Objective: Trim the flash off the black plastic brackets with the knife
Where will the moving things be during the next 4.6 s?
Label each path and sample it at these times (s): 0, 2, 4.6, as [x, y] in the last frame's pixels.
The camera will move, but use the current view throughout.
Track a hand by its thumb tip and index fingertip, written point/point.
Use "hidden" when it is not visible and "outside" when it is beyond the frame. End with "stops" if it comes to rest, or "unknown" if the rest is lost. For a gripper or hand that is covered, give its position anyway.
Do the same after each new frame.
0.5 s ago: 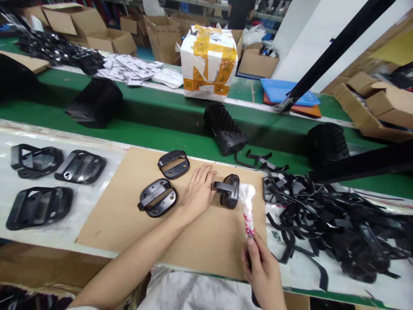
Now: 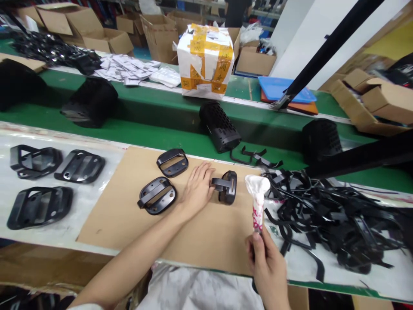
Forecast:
hammer with white-wrapped head and black grip: [257, 220] [243, 213] [239, 188]
black plastic bracket with handle: [226, 187] [213, 203] [217, 190]
left hand: [209, 186]/[214, 171] [212, 181]/[210, 194] [219, 182]/[219, 187]
right hand: [251, 232]/[243, 229] [243, 224]/[243, 211] [230, 198]/[226, 188]

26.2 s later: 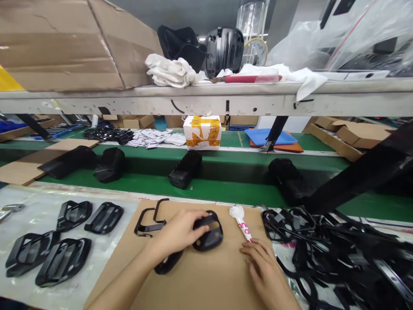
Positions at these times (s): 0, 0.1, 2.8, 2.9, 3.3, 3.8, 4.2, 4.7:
black plastic bracket with handle: [208, 231] [226, 250] [227, 232] [227, 229] [224, 220] [223, 218] [237, 222] [243, 221]
left hand: [208, 227]/[211, 220] [226, 238]/[228, 233] [220, 208]/[225, 225] [220, 208]/[225, 223] [217, 204]/[222, 210] [212, 200]/[216, 214] [220, 208]/[224, 221] [227, 215]/[230, 227]
right hand: [251, 259]/[239, 254] [248, 254]/[241, 238] [231, 248]/[220, 246] [236, 241]/[229, 234] [218, 220]/[229, 202] [226, 222]/[228, 201] [242, 222]/[243, 202] [251, 222]/[253, 202]

